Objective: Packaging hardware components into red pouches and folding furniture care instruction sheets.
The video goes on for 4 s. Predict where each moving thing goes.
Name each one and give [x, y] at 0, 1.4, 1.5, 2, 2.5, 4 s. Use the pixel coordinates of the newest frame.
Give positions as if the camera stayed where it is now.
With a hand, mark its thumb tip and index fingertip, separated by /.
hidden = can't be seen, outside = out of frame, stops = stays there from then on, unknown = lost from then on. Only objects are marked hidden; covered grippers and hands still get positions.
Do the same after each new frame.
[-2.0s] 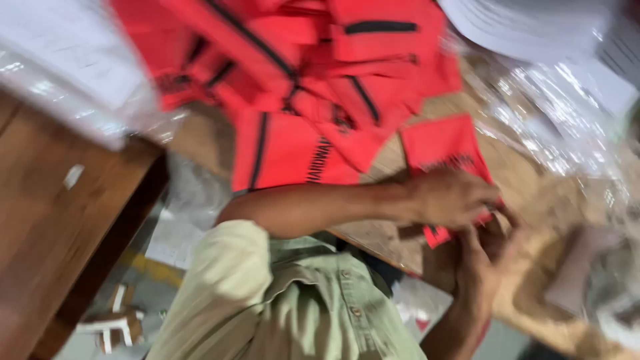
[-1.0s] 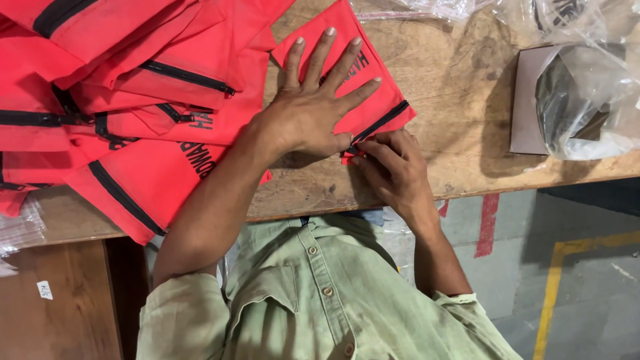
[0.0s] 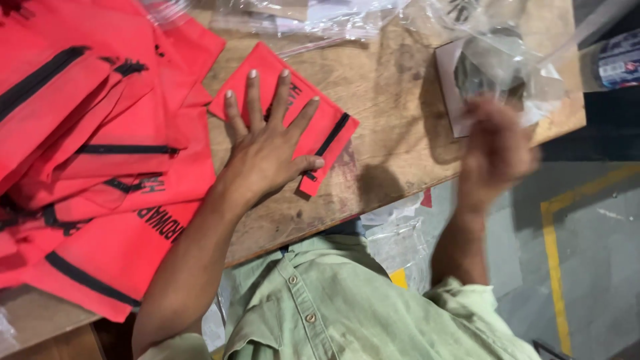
red zippered hardware pouch: [285, 115] [276, 119] [273, 122] [272, 108] [269, 111] [269, 106]
left hand: [323, 167]/[316, 102] [321, 163]/[309, 104] [326, 161]/[308, 112] [307, 133]/[294, 128] [304, 133]/[294, 125] [312, 124]/[300, 115]
right hand: [473, 123]/[480, 103] [458, 4]/outside outside/[455, 6] [437, 146]/[451, 123] [326, 149]/[339, 90] [383, 20]/[381, 17]

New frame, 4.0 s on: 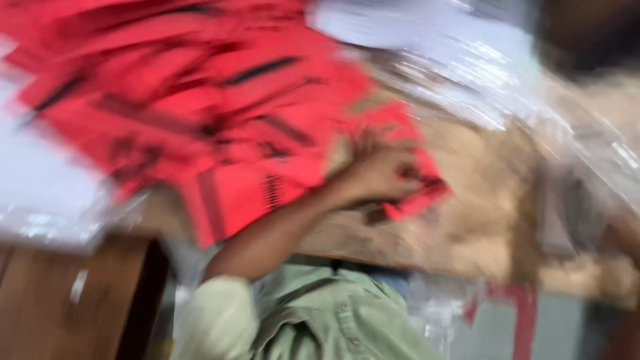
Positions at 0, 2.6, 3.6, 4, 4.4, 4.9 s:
handful of small black screws: hidden hidden hidden [380, 137] [387, 122] [380, 122]
left hand: [416, 190]/[409, 177] [378, 88]/[403, 96] [393, 112]/[404, 104] [347, 97]/[401, 100] [351, 82]/[409, 92] [347, 84]/[406, 89]

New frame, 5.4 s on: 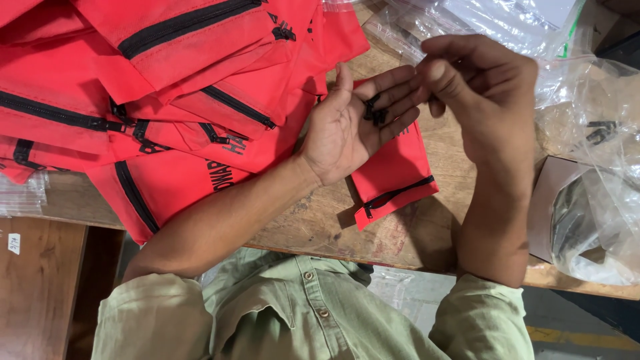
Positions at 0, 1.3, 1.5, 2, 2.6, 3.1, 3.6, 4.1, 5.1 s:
handful of small black screws: [375, 112] [368, 109] [371, 112] [362, 118] [367, 117] [363, 114] [362, 113] [370, 115] [349, 113]
left hand: [337, 62]/[412, 70] [373, 121]/[399, 71] [368, 135]/[404, 70] [338, 70]/[398, 70] [341, 60]/[407, 69] [326, 55]/[400, 64] [326, 54]/[400, 62] [328, 60]/[404, 70] [317, 46]/[399, 63]
right hand: [426, 71]/[426, 54] outside [629, 324]/[630, 304] [601, 222]/[603, 211] [589, 223]/[596, 217] [561, 217]/[564, 206] [577, 231]/[584, 222] [389, 129]/[383, 112] [386, 132]/[351, 112]

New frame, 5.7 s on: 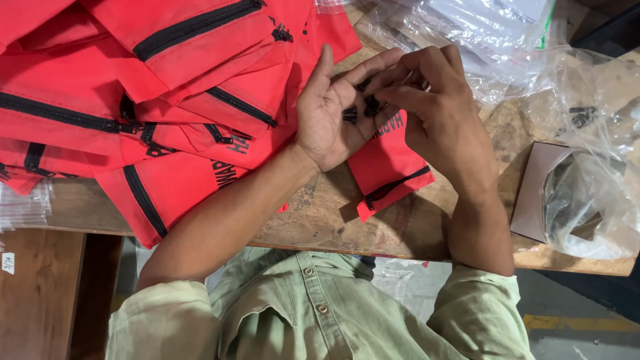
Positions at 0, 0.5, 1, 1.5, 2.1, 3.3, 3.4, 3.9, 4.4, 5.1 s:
red zippered hardware pouch: [385, 158] [385, 158] [385, 158] [385, 158] [385, 158] [388, 131] stops
handful of small black screws: [364, 105] [363, 106] [346, 97] [393, 105] [444, 114] [481, 161] [482, 162] [475, 162] [464, 162] [467, 160]
left hand: [321, 48]/[397, 54] [322, 49]/[398, 55] [318, 55]/[377, 50] [344, 94]/[381, 73] [406, 126]/[409, 122] [415, 170]/[409, 163] stops
right hand: [413, 109]/[376, 90] [408, 119]/[373, 99] [426, 69]/[427, 39] [367, 89]/[342, 85] [511, 106]/[448, 89] [547, 174]/[493, 132] [524, 171]/[491, 133] [492, 172]/[487, 135] [489, 160]/[480, 137] [508, 163]/[482, 137]

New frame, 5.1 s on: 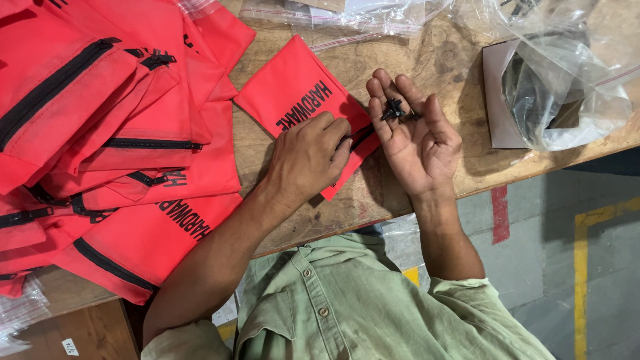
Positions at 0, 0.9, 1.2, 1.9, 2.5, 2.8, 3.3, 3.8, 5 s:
red zippered hardware pouch: [307, 111] [305, 112] [304, 110] [305, 110] [304, 111] [306, 112] [305, 113] [306, 111] [294, 93]
handful of small black screws: [395, 110] [393, 113] [389, 116] [389, 117] [387, 117] [391, 116] [394, 122] [397, 139] hidden
left hand: [349, 144]/[343, 133] [348, 143]/[342, 135] [348, 142]/[342, 134] [349, 142]/[343, 134] [349, 143]/[343, 135] [349, 143]/[343, 135] [349, 145]/[343, 136] [350, 142]/[343, 135] [320, 110]/[324, 97]
right hand: [437, 96]/[401, 79] [434, 99]/[398, 82] [409, 134]/[395, 84] [425, 105]/[395, 81] [404, 116]/[398, 82] [397, 120]/[398, 88] [438, 100]/[399, 90] [457, 122]/[404, 105] [410, 71]/[314, 88]

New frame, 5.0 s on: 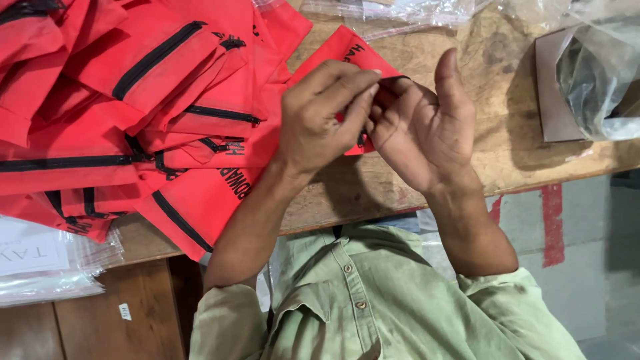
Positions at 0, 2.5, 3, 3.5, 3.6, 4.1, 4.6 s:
red zippered hardware pouch: [345, 75] [323, 144] outside outside outside outside hidden
left hand: [370, 90]/[375, 76] [391, 173]/[398, 157] [353, 147]/[348, 153] [377, 154]/[359, 159] [373, 155]/[362, 153] [363, 171]/[359, 161] [345, 160]/[350, 158]

